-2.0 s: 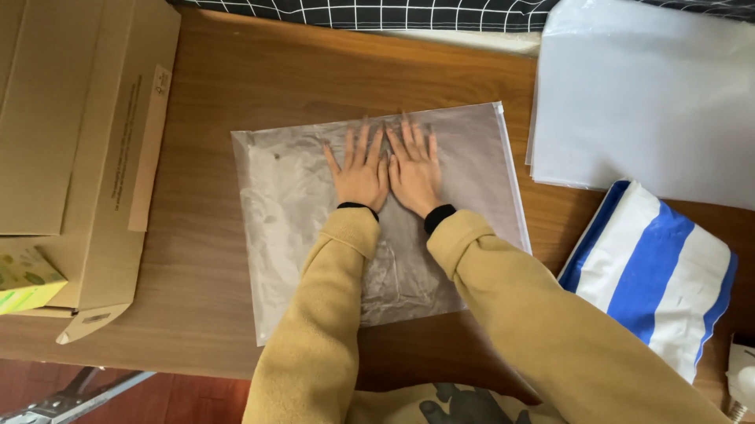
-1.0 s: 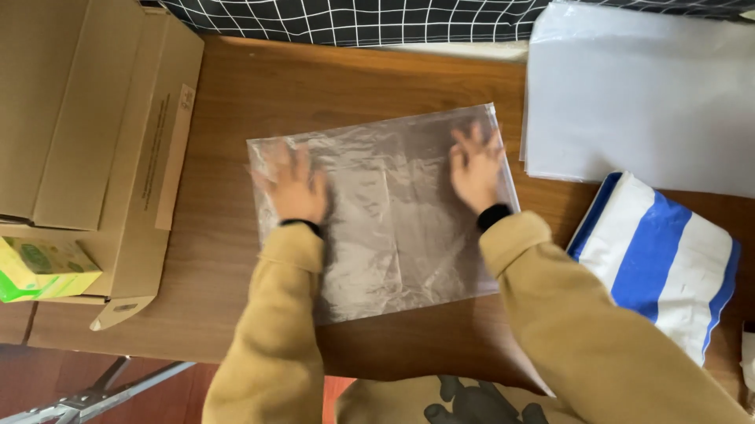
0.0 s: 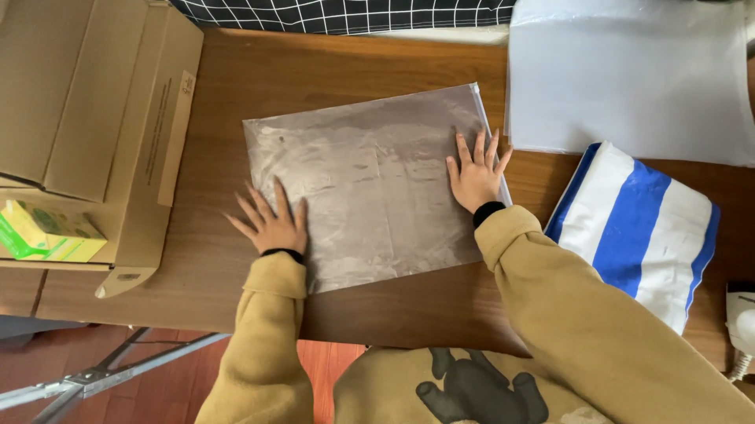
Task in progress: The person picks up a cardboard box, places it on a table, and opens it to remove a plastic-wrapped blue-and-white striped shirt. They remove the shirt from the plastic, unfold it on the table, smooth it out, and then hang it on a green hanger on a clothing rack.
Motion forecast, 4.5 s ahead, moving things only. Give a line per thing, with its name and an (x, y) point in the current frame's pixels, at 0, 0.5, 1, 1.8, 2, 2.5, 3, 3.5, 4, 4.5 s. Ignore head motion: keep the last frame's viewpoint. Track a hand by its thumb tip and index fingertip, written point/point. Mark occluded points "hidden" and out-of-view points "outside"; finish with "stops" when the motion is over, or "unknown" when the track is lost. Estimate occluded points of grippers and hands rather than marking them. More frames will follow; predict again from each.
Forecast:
clear plastic zip bag: (375, 188) (375, 188) (375, 188) (375, 188) (375, 188) (375, 188) (382, 179) (390, 171) (531, 115) (641, 82)
blue-and-white striped shirt: (631, 232) (631, 232) (631, 232) (625, 235) (624, 247) (625, 263) stops
left hand: (308, 201)/(279, 179) (361, 255)/(356, 225) (322, 261)/(306, 231) (410, 248)/(405, 214) (409, 242)/(406, 209) (383, 222)/(379, 197) (267, 197)/(247, 186) (272, 160)/(271, 153) (422, 94)/(421, 83) (565, 47)/(563, 39)
right hand: (448, 158)/(459, 133) (395, 231)/(392, 200) (502, 187)/(511, 157) (576, 188)/(579, 166) (579, 200)/(586, 180) (589, 197)/(597, 180) (515, 161)/(528, 155) (524, 149)/(522, 149) (697, 120)/(692, 119) outside

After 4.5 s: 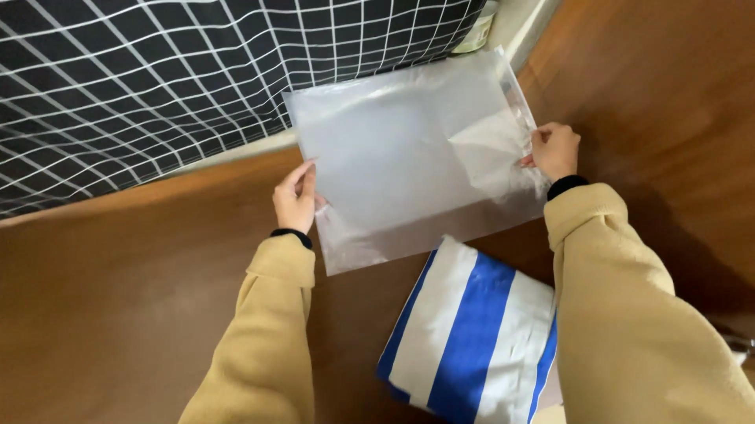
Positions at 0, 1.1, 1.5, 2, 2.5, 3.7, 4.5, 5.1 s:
clear plastic zip bag: (419, 159) (413, 145) stops
left hand: (315, 170)/(314, 160) (319, 164)/(289, 147) (379, 203)/(378, 176) (379, 204)/(376, 178) (380, 201)/(378, 175) (372, 111)/(374, 86) (361, 126)/(364, 99) (376, 151)/(371, 124)
right hand: (534, 135)/(532, 136) (510, 136)/(520, 112) (450, 164)/(450, 134) (448, 170)/(441, 145) (483, 151)/(481, 131) (407, 100)/(407, 71) (423, 115)/(427, 93) (475, 125)/(476, 103)

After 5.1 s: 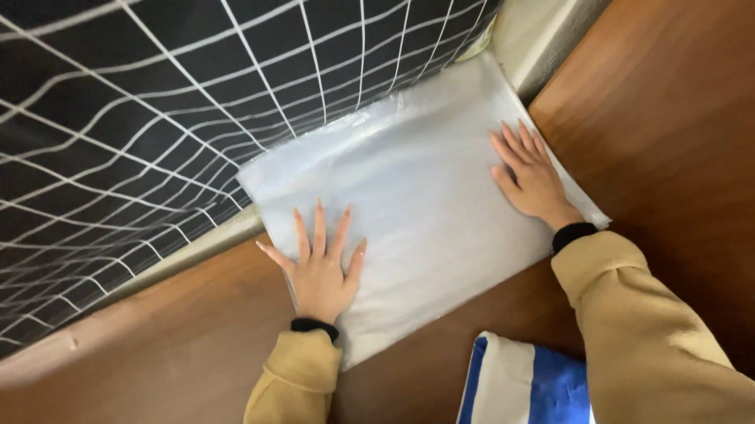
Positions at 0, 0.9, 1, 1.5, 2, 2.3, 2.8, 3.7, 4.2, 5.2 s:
blue-and-white striped shirt: (531, 386) (531, 386) (531, 386) (531, 386) (515, 408) (505, 418) outside outside outside outside
left hand: (365, 248)/(350, 209) (391, 365)/(380, 315) (384, 380)/(371, 329) (341, 333)/(315, 294) outside/(327, 400) outside outside outside outside outside
right hand: (492, 169)/(490, 138) (466, 250)/(463, 214) (503, 239)/(498, 205) (479, 285)/(489, 230) outside outside outside outside outside outside

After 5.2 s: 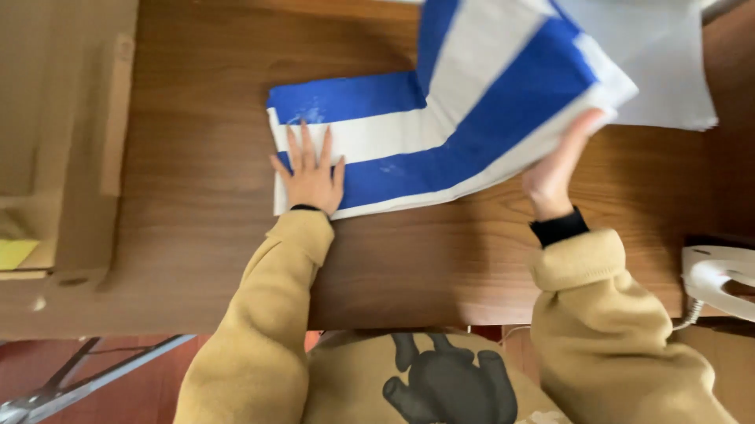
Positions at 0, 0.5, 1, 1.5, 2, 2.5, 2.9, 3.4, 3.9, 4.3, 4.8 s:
blue-and-white striped shirt: (454, 124) (426, 161) (426, 158) (426, 158) (426, 158) (426, 158) (426, 158) (435, 157) (442, 168) (468, 209) (503, 289)
left hand: (342, 161)/(331, 129) (343, 176)/(328, 143) (440, 182)/(445, 156) (358, 179)/(347, 148) (399, 140)/(407, 107) (390, 113)/(387, 82) (320, 139)/(306, 112) (303, 194)/(274, 204) (308, 221)/(280, 238) (336, 261)/(309, 269) (358, 334)/(336, 345)
right hand: (603, 103)/(568, 69) (579, 193)/(579, 193) (443, 169)/(443, 139) (513, 165)/(521, 134) (497, 127)/(505, 94) (477, 109)/(484, 78) (568, 125)/(580, 98) (587, 185)/(591, 206) (575, 193)/(585, 201) (601, 231)/(612, 232) (638, 302)/(649, 293)

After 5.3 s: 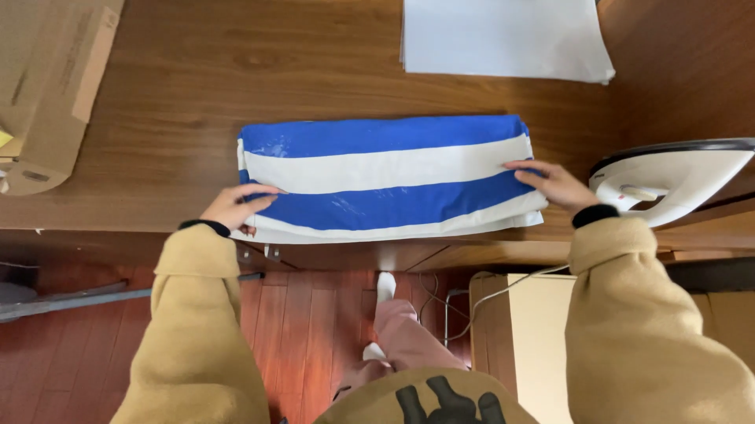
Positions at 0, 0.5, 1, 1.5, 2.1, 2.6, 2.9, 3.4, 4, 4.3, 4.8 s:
blue-and-white striped shirt: (389, 179) (374, 137) (386, 147) (383, 155) (369, 119) (368, 105) (368, 105) (368, 105) (371, 127) stops
left hand: (274, 201)/(279, 190) (192, 27)/(221, 35) (318, 131)/(309, 104) (313, 143)/(300, 114) (275, 177)/(258, 150) (357, 182)/(355, 157) (296, 187)/(283, 164) (305, 180)/(297, 155) (278, 165)/(267, 143) (278, 167)/(266, 144) (274, 182)/(260, 158)
right hand: (513, 172)/(506, 159) (552, 13)/(523, 33) (450, 140)/(452, 114) (448, 147)/(452, 119) (480, 150)/(490, 126) (363, 186)/(358, 159) (416, 179)/(420, 150) (444, 172)/(445, 148) (473, 157)/(467, 134) (479, 157)/(480, 133) (483, 170)/(482, 148)

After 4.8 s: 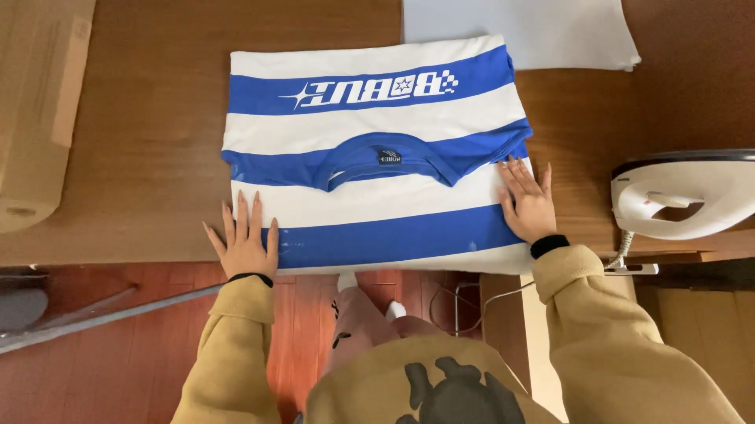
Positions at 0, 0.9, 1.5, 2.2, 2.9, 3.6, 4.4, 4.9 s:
blue-and-white striped shirt: (377, 159) (373, 159) (376, 166) (376, 166) (376, 207) (372, 190) (383, 240) (383, 240)
left hand: (276, 221)/(258, 195) (225, 183)/(204, 178) (242, 168)/(214, 171) (231, 160)/(195, 124) (162, 95)/(198, 92) (306, 179)/(299, 148) (389, 342)/(392, 315) (291, 338)/(278, 304)
right hand: (500, 189)/(499, 164) (530, 153)/(545, 139) (517, 142)/(532, 127) (512, 139)/(514, 103) (601, 30)/(554, 64) (454, 165)/(456, 135) (382, 345)/(377, 318) (497, 307)/(504, 277)

